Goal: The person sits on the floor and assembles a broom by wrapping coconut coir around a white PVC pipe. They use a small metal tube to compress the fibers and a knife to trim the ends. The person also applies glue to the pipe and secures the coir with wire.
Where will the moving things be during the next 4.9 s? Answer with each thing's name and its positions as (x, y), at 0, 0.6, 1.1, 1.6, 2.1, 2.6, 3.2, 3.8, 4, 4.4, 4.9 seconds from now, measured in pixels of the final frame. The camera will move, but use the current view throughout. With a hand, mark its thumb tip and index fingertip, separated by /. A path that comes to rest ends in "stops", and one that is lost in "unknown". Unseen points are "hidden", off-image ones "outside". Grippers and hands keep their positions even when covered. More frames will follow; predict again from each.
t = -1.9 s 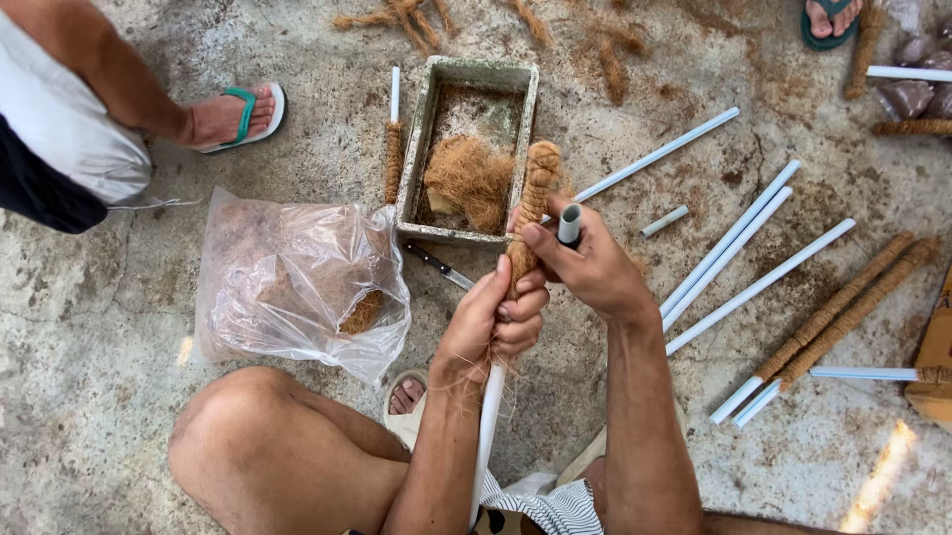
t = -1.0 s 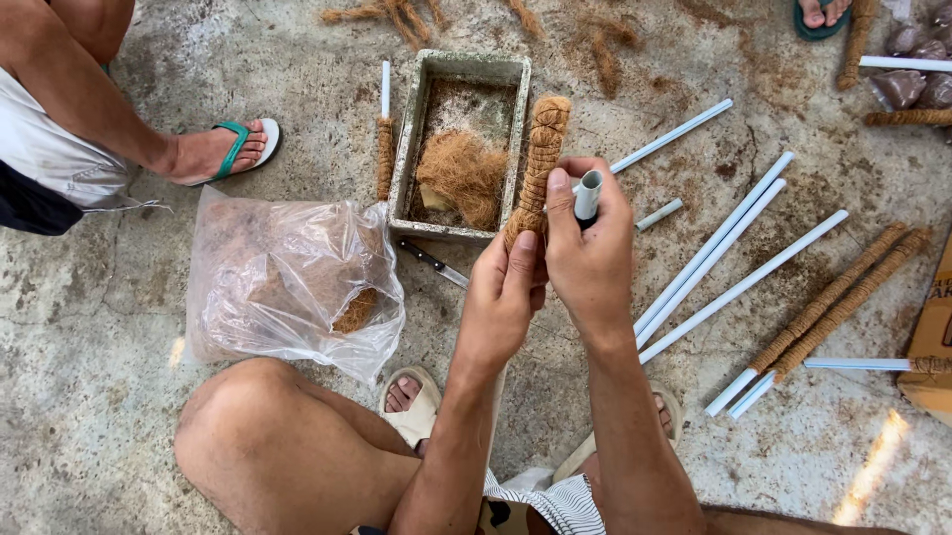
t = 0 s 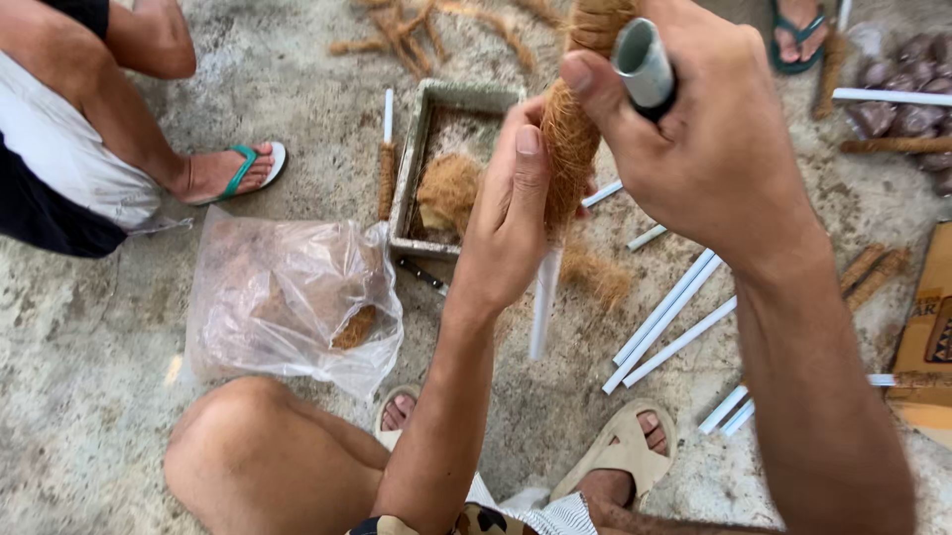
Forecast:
coir-wrapped white PVC pipe: (562, 171) (552, 251) (560, 214) (567, 258) (567, 217) (566, 236) (584, 246) (550, 223) (560, 231) (570, 236) (569, 245)
small grey tube spool with black thread: (647, 74) (619, 216) (626, 178) (645, 222) (633, 179) (643, 163) (657, 194) (606, 192) (631, 195) (649, 186) (624, 221)
left hand: (528, 138)/(575, 120) (553, 257)/(575, 261) (555, 217)/(573, 225) (538, 248)/(574, 272) (578, 228)/(586, 227) (562, 241)/(590, 273) (556, 243)/(596, 282) (549, 225)/(584, 220) (555, 230)/(592, 222) (559, 236)/(590, 260) (546, 236)/(592, 255)
right hand: (579, 79)/(623, 102) (570, 208)/(572, 242) (587, 154)/(582, 167) (575, 222)/(552, 207) (579, 172)/(593, 193) (596, 147)/(605, 153) (591, 197)/(614, 228) (570, 180)/(564, 178) (582, 168)/(579, 175) (585, 161)/(594, 129) (568, 221)/(580, 228)

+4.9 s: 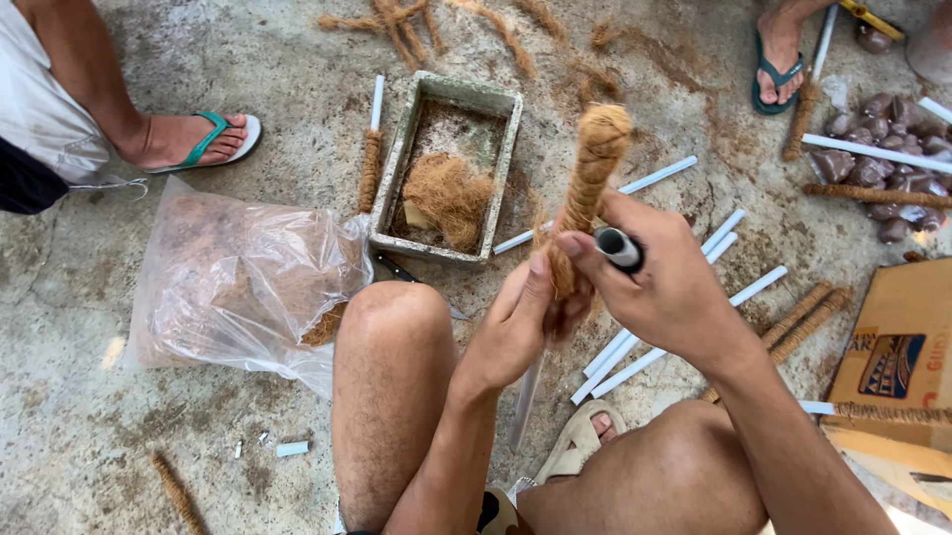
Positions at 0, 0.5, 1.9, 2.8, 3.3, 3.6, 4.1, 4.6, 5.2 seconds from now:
coir-wrapped white PVC pipe: (564, 267) (538, 250) (545, 242) (546, 279) (521, 250) (523, 252) (536, 329) (558, 317) (534, 296)
small grey tube spool with black thread: (620, 250) (601, 217) (633, 215) (634, 264) (647, 228) (645, 240) (612, 241) (648, 264) (646, 245)
left hand: (544, 258)/(585, 279) (528, 243)/(567, 245) (542, 243)/(563, 256) (517, 248)/(563, 288) (515, 251)/(545, 254) (510, 262)/(555, 266) (503, 305)/(517, 364) (537, 286)/(562, 349) (504, 276)/(543, 325)
right hand: (566, 244)/(575, 251) (564, 199)/(566, 194) (589, 196)/(591, 203) (570, 266)/(563, 250) (594, 211)/(579, 211) (600, 214)/(574, 213) (558, 243)/(523, 237) (582, 284)/(553, 281) (582, 241)/(581, 268)

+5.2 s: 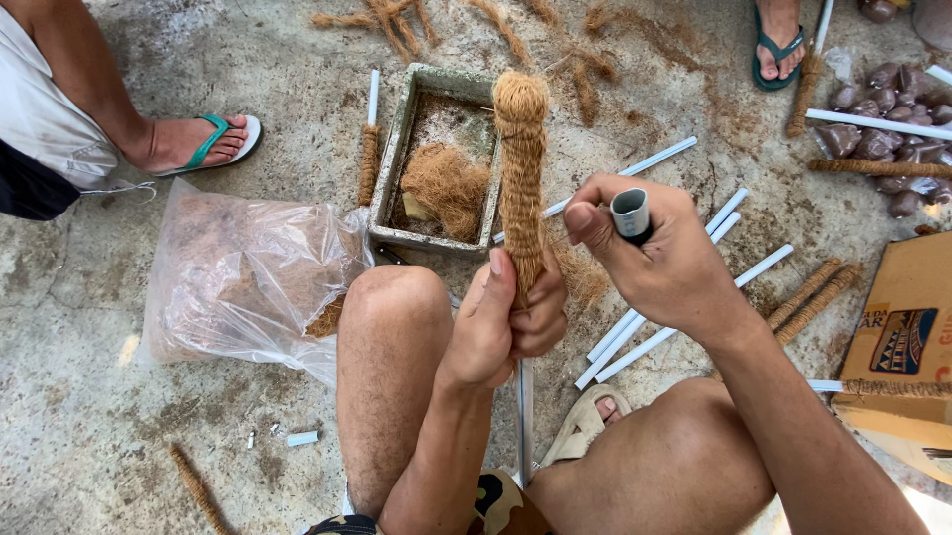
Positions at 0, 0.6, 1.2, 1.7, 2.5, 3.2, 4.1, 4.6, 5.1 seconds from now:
coir-wrapped white PVC pipe: (524, 275) (532, 327) (533, 259) (517, 239) (546, 262) (512, 249) (629, 285) (481, 263) (427, 327)
small grey tube spool with black thread: (632, 218) (613, 270) (614, 234) (605, 213) (615, 227) (597, 207) (711, 229) (552, 224) (490, 307)
left hand: (493, 255)/(534, 303) (496, 308)/(566, 308) (539, 256)/(563, 233) (515, 239)/(545, 243) (517, 233)/(559, 228) (482, 228)/(531, 249) (673, 290)/(635, 309) (518, 268)/(515, 258) (470, 313)/(471, 299)
right hand: (567, 217)/(571, 245) (559, 307)/(544, 305) (559, 252)/(542, 240) (559, 190)/(536, 182) (565, 223)/(571, 223) (540, 190)/(518, 188) (674, 233)/(635, 240) (528, 237)/(534, 259) (480, 290)/(498, 302)

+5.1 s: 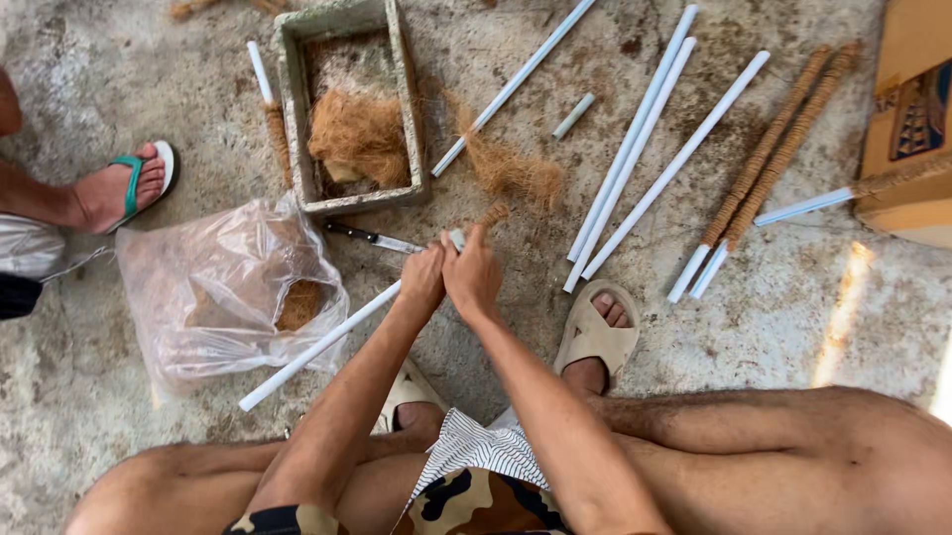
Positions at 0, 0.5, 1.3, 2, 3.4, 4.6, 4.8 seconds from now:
coir-wrapped white PVC pipe: (409, 282) (472, 154) (446, 128) (460, 130) (501, 116) (492, 126) (476, 127)
small grey tube spool with black thread: (458, 241) (537, 143) (544, 119) (537, 128) (572, 96) (548, 105) (562, 81)
left hand: (450, 254)/(447, 240) (487, 146)/(473, 147) (469, 116)/(475, 126) (443, 131)/(499, 108) (490, 117)/(497, 114) (488, 114)/(499, 114) (468, 100)/(505, 102)
right hand: (441, 228)/(466, 233) (511, 116)/(506, 147) (486, 80)/(512, 100) (468, 130)/(456, 121) (519, 89)/(511, 98) (496, 81)/(504, 89) (517, 76)/(505, 76)

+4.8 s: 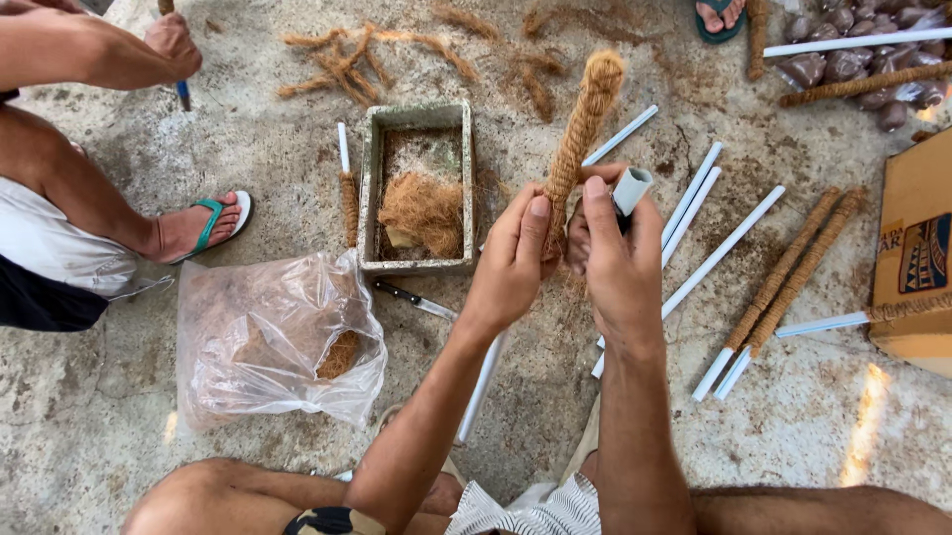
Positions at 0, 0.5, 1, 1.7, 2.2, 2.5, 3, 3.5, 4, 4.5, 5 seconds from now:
coir-wrapped white PVC pipe: (547, 223) (539, 255) (540, 222) (532, 222) (537, 220) (537, 244) (536, 234) (520, 220) (523, 229) (542, 252) (528, 234)
small grey tube spool with black thread: (628, 198) (604, 233) (616, 198) (610, 219) (599, 231) (627, 235) (607, 215) (611, 196) (631, 219) (588, 201) (614, 184)
left hand: (546, 201)/(572, 205) (531, 208)/(566, 259) (541, 201)/(556, 194) (542, 212)/(552, 190) (526, 197)/(556, 198) (517, 212)/(549, 207) (536, 215)/(566, 202) (527, 199)/(548, 196) (554, 215)/(544, 220) (516, 209)/(555, 259) (497, 189)/(542, 242)
right hand: (591, 189)/(577, 186) (554, 225)/(584, 251) (577, 191)/(554, 191) (566, 219)/(560, 198) (556, 201)/(561, 191) (569, 220)/(555, 187) (565, 197)/(558, 183) (584, 192)/(572, 214) (588, 211)/(590, 226) (608, 201)/(592, 209) (641, 183)/(599, 186)

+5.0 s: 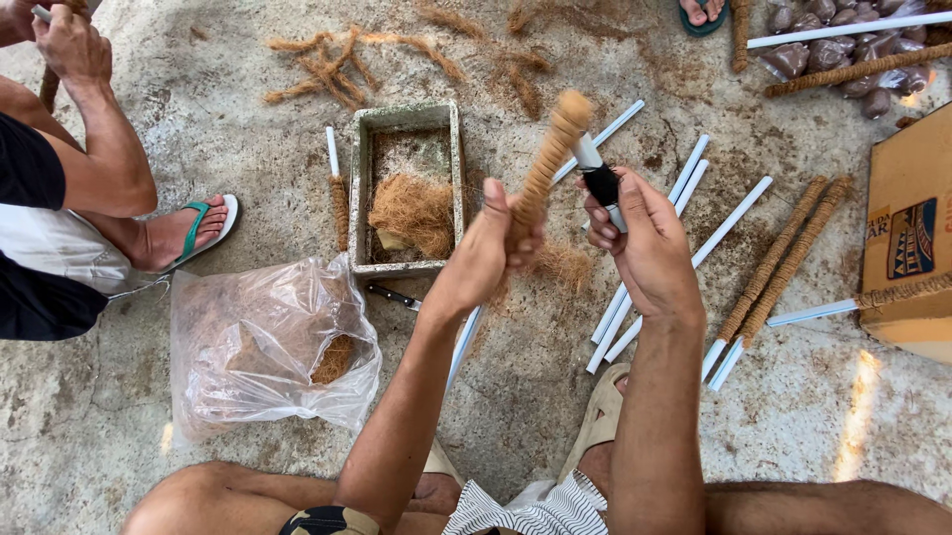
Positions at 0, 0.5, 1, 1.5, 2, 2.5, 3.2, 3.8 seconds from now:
coir-wrapped white PVC pipe: (516, 230) (511, 234) (479, 229) (476, 230) (520, 239) (532, 286) (541, 273) (512, 258)
small grey tube spool with black thread: (599, 178) (585, 183) (588, 203) (551, 230) (578, 217) (562, 192) (594, 208) (536, 210)
left hand: (483, 186)/(531, 239) (483, 180)/(528, 229) (431, 162)/(493, 197) (421, 160)/(483, 198) (492, 189)/(528, 246) (567, 244)/(550, 297) (556, 221)/(553, 284) (513, 183)/(535, 234)
right hand: (626, 176)/(585, 181) (599, 190)/(575, 185) (599, 219)/(571, 221) (565, 236)/(543, 258) (584, 210)/(567, 236) (573, 201)/(554, 209) (598, 225)/(572, 206) (524, 215)/(517, 155)

